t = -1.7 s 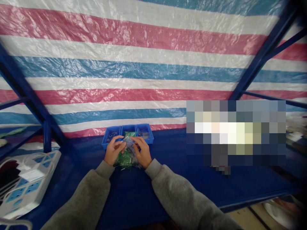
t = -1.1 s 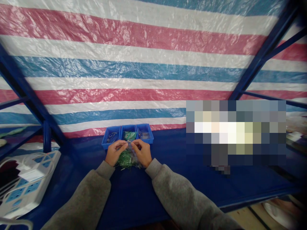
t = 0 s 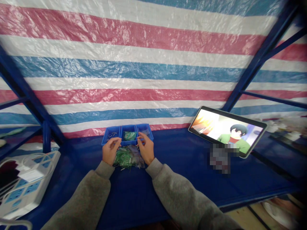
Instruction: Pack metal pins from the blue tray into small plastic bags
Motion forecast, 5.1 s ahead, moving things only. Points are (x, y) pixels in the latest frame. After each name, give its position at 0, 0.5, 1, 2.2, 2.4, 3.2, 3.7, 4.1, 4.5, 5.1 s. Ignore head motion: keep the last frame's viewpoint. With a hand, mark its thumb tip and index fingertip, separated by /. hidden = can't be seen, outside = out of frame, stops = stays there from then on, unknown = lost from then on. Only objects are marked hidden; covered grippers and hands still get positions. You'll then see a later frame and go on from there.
left hand: (121, 141)/(121, 140) (125, 144)/(125, 143) (125, 145)/(125, 143) (128, 146)/(129, 142) (128, 147)/(129, 145) (127, 147)/(127, 145) (126, 146)/(125, 143) (127, 146)/(126, 144) (127, 146)/(127, 146) (126, 144)/(127, 144)
right hand: (139, 140)/(140, 133) (130, 154)/(134, 150) (133, 150)/(134, 152) (134, 142)/(135, 144) (134, 143)/(134, 145) (132, 144)/(131, 146) (134, 144)/(132, 139) (133, 145)/(131, 143) stops

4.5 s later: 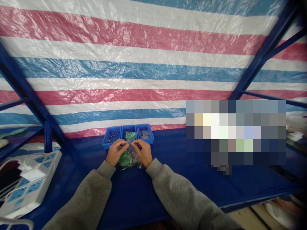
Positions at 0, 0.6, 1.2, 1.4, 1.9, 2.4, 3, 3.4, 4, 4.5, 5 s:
left hand: (128, 146)/(128, 146) (127, 144)/(128, 144) (128, 145)/(125, 140) (127, 144)/(127, 144) (128, 145)/(127, 145) (128, 147)/(128, 144) (127, 144)/(128, 143) (128, 145)/(126, 142) (128, 146)/(128, 145) (126, 143)/(128, 143) (128, 145)/(126, 139)

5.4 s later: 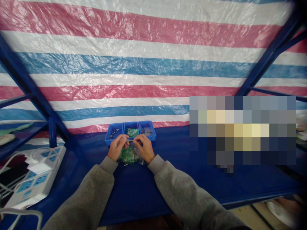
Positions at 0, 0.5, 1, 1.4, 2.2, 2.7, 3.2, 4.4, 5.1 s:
small clear plastic bag: (131, 143) (131, 142) (133, 141) (144, 133) hidden hidden hidden hidden hidden
left hand: (127, 140)/(129, 138) (128, 141)/(126, 136) (127, 140)/(128, 136) (126, 139)/(128, 138) (128, 143)/(131, 141) stops
right hand: (135, 142)/(133, 142) (137, 141)/(133, 137) (137, 139)/(137, 140) (144, 133)/(143, 131) (134, 148)/(136, 147) (134, 142)/(134, 143) (135, 141)/(134, 142) (136, 143)/(132, 142) (135, 143)/(133, 137)

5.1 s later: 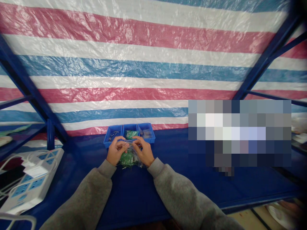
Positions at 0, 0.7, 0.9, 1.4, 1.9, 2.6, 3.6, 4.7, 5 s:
small clear plastic bag: (131, 145) (134, 148) (134, 148) (133, 147) (131, 145) (131, 146) (131, 146) (143, 136) hidden
left hand: (129, 146)/(125, 140) (130, 148)/(131, 146) (130, 147)/(130, 145) (127, 145)/(129, 144) (128, 144)/(127, 138) (128, 144)/(129, 141) stops
right hand: (134, 145)/(132, 140) (135, 144)/(134, 142) (136, 144)/(132, 143) (135, 143)/(133, 144) (136, 144)/(131, 143) (136, 142)/(133, 142) (134, 144)/(132, 143) (145, 135)/(143, 133) (143, 138)/(141, 138)

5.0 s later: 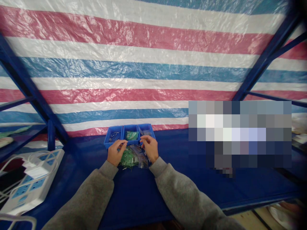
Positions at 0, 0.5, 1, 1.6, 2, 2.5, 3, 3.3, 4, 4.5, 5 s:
small clear plastic bag: hidden (140, 150) (139, 148) (131, 149) stops
left hand: (126, 145)/(128, 143) (127, 145)/(128, 144) (127, 145)/(128, 144) (128, 145)/(127, 152) (128, 146)/(127, 151) (127, 146)/(127, 151) (129, 147)/(129, 149) (129, 148)/(129, 149) (126, 146)/(124, 155) (128, 147)/(127, 153) (128, 146)/(128, 149)
right hand: (143, 139)/(141, 139) (145, 147)/(145, 147) (142, 144)/(142, 145) (133, 145)/(132, 148) (134, 145)/(133, 151) (133, 146)/(133, 152) (134, 145)/(134, 151) (135, 144)/(136, 154) (132, 146)/(132, 151) (134, 144)/(132, 151) (133, 145)/(134, 155)

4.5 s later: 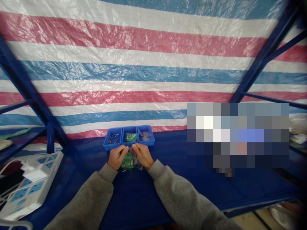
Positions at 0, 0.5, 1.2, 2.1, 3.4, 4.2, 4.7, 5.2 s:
left hand: (128, 149)/(127, 155) (127, 148)/(128, 151) (125, 147)/(124, 155) (125, 148)/(125, 152) (127, 148)/(126, 152) (128, 150)/(130, 148) (129, 151)/(131, 150) (128, 150)/(130, 147)
right hand: (133, 146)/(132, 152) (132, 147)/(134, 157) (132, 148)/(131, 151) (133, 147)/(132, 151) (134, 146)/(133, 154) (139, 143)/(135, 144) stops

